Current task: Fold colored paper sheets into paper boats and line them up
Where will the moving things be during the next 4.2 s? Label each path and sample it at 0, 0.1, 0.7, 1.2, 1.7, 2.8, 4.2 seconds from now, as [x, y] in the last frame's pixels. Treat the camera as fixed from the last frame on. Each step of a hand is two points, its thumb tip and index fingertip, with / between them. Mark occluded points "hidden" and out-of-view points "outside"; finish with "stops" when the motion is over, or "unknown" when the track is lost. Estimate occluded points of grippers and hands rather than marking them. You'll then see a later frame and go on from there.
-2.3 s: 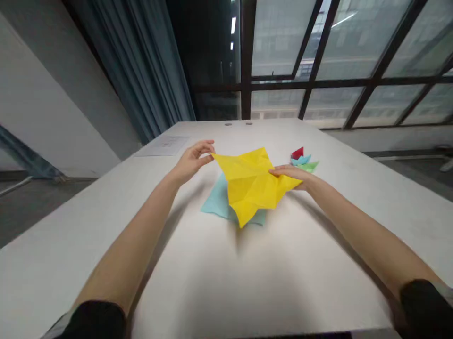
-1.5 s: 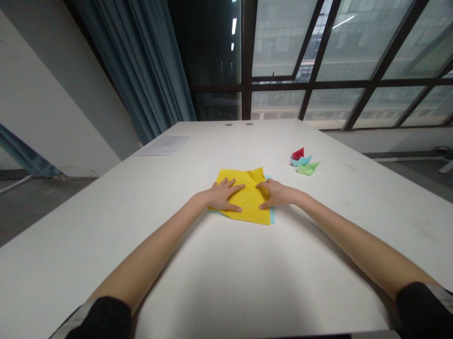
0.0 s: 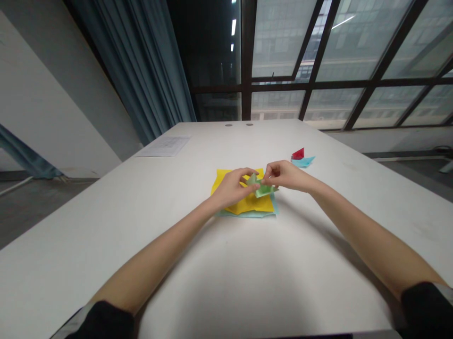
light green paper sheet: [262, 187] [261, 190] [252, 183] [245, 180] [240, 177] [255, 185] [243, 202]
left hand: [260, 185]/[260, 176] [255, 188]/[259, 179] [245, 173]/[244, 180] [235, 171]/[236, 175] [220, 167]/[222, 167] [235, 172]/[231, 160] [207, 211]/[213, 212]
right hand: [262, 185]/[268, 182] [262, 180]/[268, 178] [255, 191]/[258, 171] [257, 179]/[257, 181] [255, 200]/[261, 198] [270, 162]/[261, 159] [270, 178]/[269, 179]

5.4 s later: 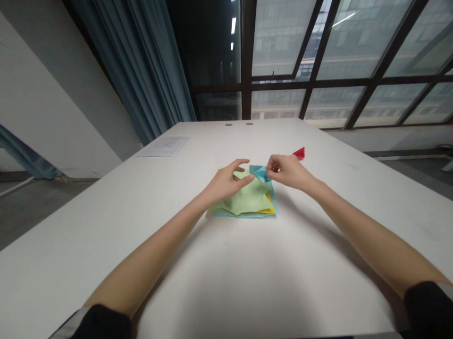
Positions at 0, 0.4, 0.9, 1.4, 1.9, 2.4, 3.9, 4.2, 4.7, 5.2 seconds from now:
light blue paper sheet: [260, 173] [258, 179] [262, 186] [261, 188] [250, 173] [241, 165] [255, 161] [257, 168] [255, 167] [253, 167]
left hand: [253, 179]/[250, 163] [252, 180]/[252, 173] [252, 186]/[256, 179] [255, 181]/[253, 188] [248, 166]/[245, 180] [224, 162]/[229, 167] [240, 167]/[239, 162] [239, 171]/[234, 151] [235, 169]/[237, 166] [223, 173]/[219, 171]
right hand: [270, 172]/[268, 172] [263, 180]/[264, 179] [260, 178]/[257, 176] [259, 167]/[261, 157] [258, 180]/[261, 179] [262, 179]/[261, 180] [273, 162]/[273, 152] [273, 161]/[274, 151] [270, 156]/[266, 162] [272, 150]/[274, 150]

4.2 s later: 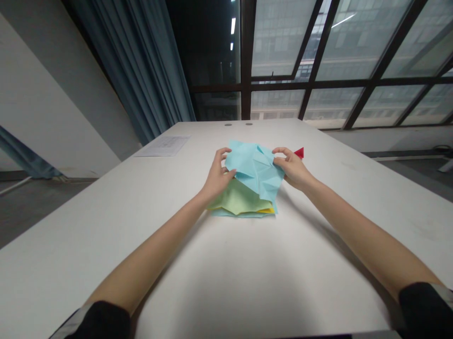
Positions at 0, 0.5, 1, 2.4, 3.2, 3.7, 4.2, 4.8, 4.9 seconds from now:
light blue paper sheet: [255, 169] [253, 168] [252, 168] [250, 193] stops
red paper sheet: [299, 153] [299, 153] [299, 153] [298, 154] [246, 172] [257, 164] [267, 174] [263, 167] [255, 166]
left hand: [238, 171]/[233, 152] [234, 170]/[236, 166] [222, 173]/[219, 171] [235, 202]/[229, 195] [245, 165]/[238, 156] [251, 165]/[252, 162] [252, 169]/[257, 170] [252, 170]/[252, 180] [246, 166]/[248, 175]
right hand: [270, 161]/[272, 152] [268, 156]/[264, 162] [271, 151]/[272, 151] [292, 161]/[296, 159] [254, 187]/[257, 186] [257, 171]/[254, 169] [257, 173]/[264, 173] [259, 164]/[262, 150] [257, 180]/[256, 160]

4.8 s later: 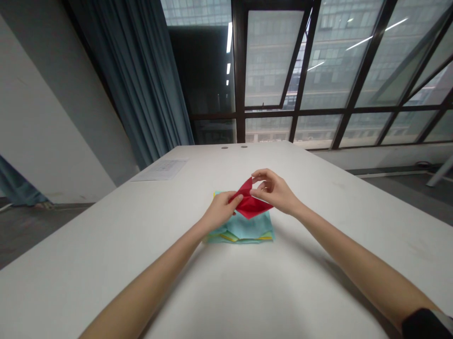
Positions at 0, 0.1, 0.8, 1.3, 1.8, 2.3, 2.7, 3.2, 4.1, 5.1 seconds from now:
red paper sheet: [250, 201] [244, 198] [244, 202] [233, 195] [239, 199] [246, 200] [243, 187] [241, 184] [247, 191] [242, 217]
left hand: [245, 197]/[245, 206] [240, 193]/[242, 201] [239, 196]/[241, 203] [220, 189]/[223, 190] [229, 186]/[231, 192] [242, 197]/[238, 186] [232, 198]/[232, 191] [230, 195]/[228, 181] [234, 199]/[235, 199] [225, 218]/[227, 221]
right hand: [250, 193]/[253, 179] [249, 207]/[248, 188] [251, 201]/[251, 202] [251, 212]/[250, 213] [250, 198]/[251, 197] [249, 200]/[245, 198] [255, 197]/[249, 193] [257, 188]/[258, 183] [260, 184]/[261, 185] [250, 193]/[248, 185]

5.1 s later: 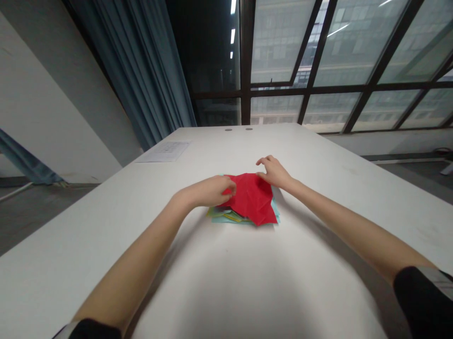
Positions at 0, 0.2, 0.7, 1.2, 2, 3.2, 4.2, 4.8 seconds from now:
light blue paper sheet: [274, 206] hidden hidden hidden hidden [188, 184] [161, 182] [161, 182]
red paper sheet: [249, 198] [247, 198] [248, 197] [248, 194] [249, 194] [164, 184] [155, 184] [155, 184]
left hand: [232, 198]/[233, 201] [243, 221]/[247, 197] [251, 206]/[248, 185] [242, 193]/[235, 179] [253, 199]/[248, 194] [176, 188]/[174, 181] unknown
right hand: [258, 174]/[256, 165] [248, 193]/[250, 192] [251, 197]/[251, 183] [254, 193]/[259, 176] [255, 195]/[254, 181] [276, 197]/[269, 186] unknown

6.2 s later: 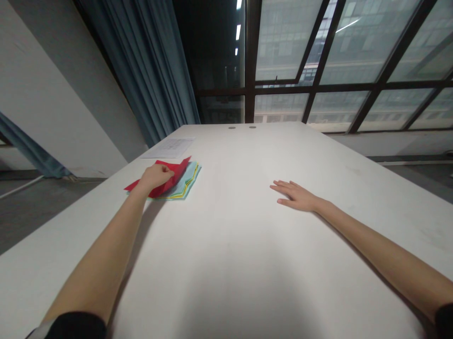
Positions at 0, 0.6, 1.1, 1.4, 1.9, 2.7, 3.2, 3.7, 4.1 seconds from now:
red paper sheet: [164, 177] [241, 187] [252, 192] [258, 194] [258, 195] [257, 192] [258, 191] [259, 195] [258, 199]
left hand: [172, 170]/[169, 174] [263, 190]/[257, 194] [248, 208]/[251, 185] [259, 210]/[256, 186] [247, 205]/[245, 183] [234, 191]/[229, 180] [234, 189]/[233, 186] [231, 186]/[232, 184] [229, 185]/[237, 189]

